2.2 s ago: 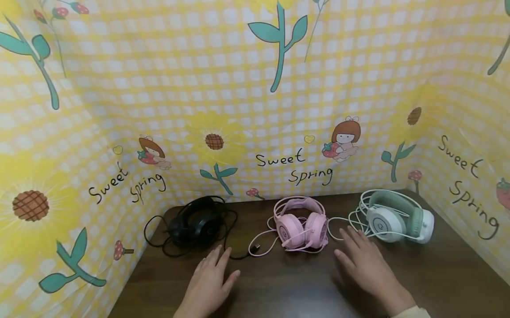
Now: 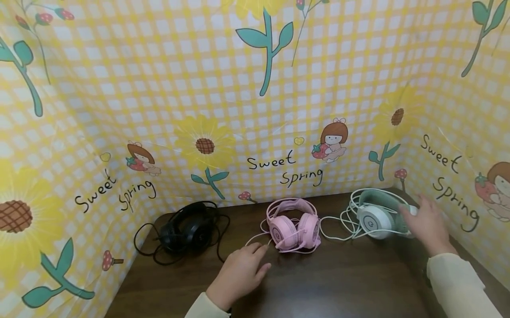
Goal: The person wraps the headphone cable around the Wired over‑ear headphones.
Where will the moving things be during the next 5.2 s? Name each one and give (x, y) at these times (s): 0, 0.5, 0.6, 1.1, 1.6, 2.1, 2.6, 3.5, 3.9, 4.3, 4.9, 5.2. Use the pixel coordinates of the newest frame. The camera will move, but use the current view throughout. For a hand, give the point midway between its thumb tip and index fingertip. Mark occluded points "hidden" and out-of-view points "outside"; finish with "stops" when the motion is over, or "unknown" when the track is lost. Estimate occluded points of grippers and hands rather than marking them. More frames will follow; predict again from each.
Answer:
white and mint green wired headphones: (381, 216) (381, 216) (381, 216) (378, 213) (364, 204) (337, 205) (304, 208) (272, 236) (272, 245) (270, 240) (267, 215) (261, 218)
left hand: (261, 253) (267, 243) (267, 241) (263, 229) (266, 230) (264, 224) (245, 212) (229, 207) (232, 213) (229, 217) (220, 213) (212, 205)
right hand: (400, 198) (397, 208) (398, 209) (397, 206) (381, 195) (357, 190) (325, 190) (291, 208) (292, 218) (291, 212) (299, 193) (289, 204)

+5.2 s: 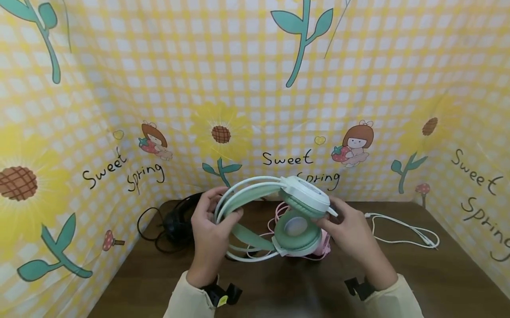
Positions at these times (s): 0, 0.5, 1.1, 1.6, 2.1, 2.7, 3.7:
white and mint green wired headphones: (277, 217) (247, 208) (241, 207) (252, 211) (268, 222) (275, 238) (283, 264)
left hand: (226, 197) (198, 193) (197, 192) (216, 198) (237, 205) (251, 216) (256, 226)
right hand: (306, 206) (317, 217) (310, 239) (301, 239) (298, 242) (296, 248) (297, 255)

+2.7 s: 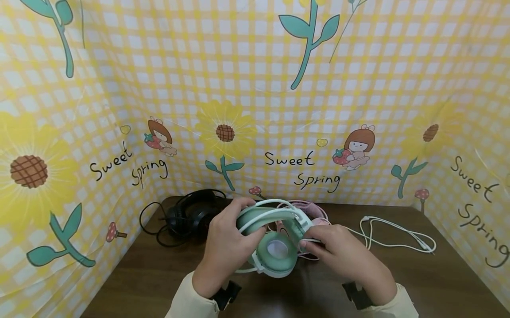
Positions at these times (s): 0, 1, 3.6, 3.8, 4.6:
white and mint green wired headphones: (275, 235) (282, 261) (298, 222) (295, 219) (271, 202)
left hand: (253, 213) (257, 223) (228, 195) (225, 194) (207, 188)
right hand: (295, 245) (296, 252) (285, 245) (283, 245) (275, 252)

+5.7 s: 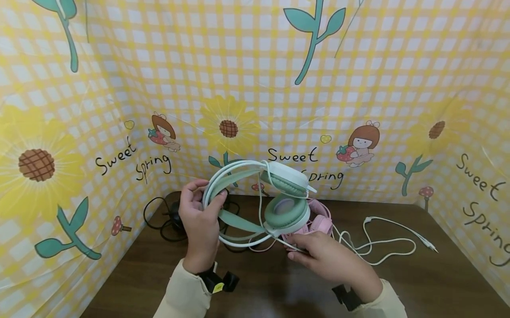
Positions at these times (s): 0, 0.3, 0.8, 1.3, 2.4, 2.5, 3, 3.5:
white and mint green wired headphones: (260, 203) (266, 209) (272, 222) (274, 232) (284, 255) (284, 256) (284, 263) (288, 272)
left hand: (210, 186) (227, 192) (249, 205) (253, 212) (259, 230) (261, 231) (257, 235) (253, 235)
right hand: (277, 250) (281, 256) (289, 259) (295, 255) (312, 251) (311, 249) (312, 251) (317, 258)

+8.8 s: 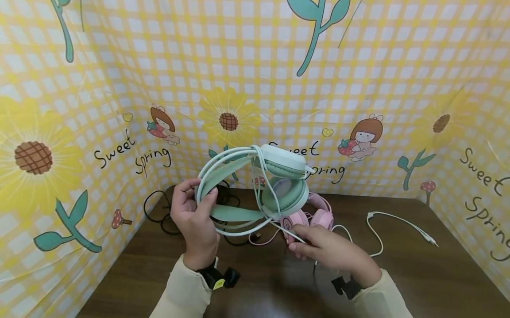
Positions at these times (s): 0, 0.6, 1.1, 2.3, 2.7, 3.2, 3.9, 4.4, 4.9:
white and mint green wired headphones: (255, 188) (259, 194) (266, 202) (272, 209) (276, 219) (277, 230) (283, 251) (290, 262) (296, 275)
left hand: (202, 184) (212, 190) (228, 194) (236, 201) (244, 208) (251, 217) (257, 232) (255, 236) (248, 235)
right hand: (281, 246) (285, 246) (294, 241) (307, 235) (307, 235) (308, 239) (313, 250) (321, 253) (321, 240)

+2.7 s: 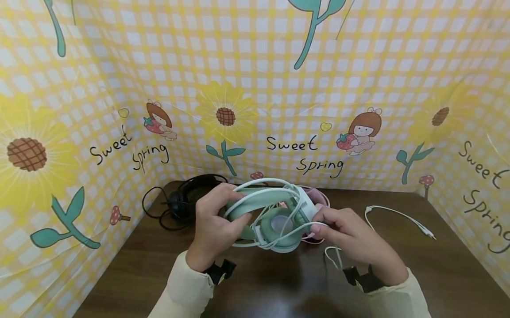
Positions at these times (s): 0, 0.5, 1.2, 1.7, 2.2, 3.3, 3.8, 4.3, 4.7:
white and mint green wired headphones: (273, 215) (274, 226) (280, 246) (287, 257) (293, 270) (307, 240) (290, 213) (279, 195) (276, 192)
left hand: (241, 204) (248, 213) (253, 228) (251, 231) (245, 230) (231, 196) (217, 185) (208, 183) (210, 182)
right hand: (304, 230) (305, 234) (310, 245) (318, 248) (318, 235) (295, 222) (282, 213) unknown

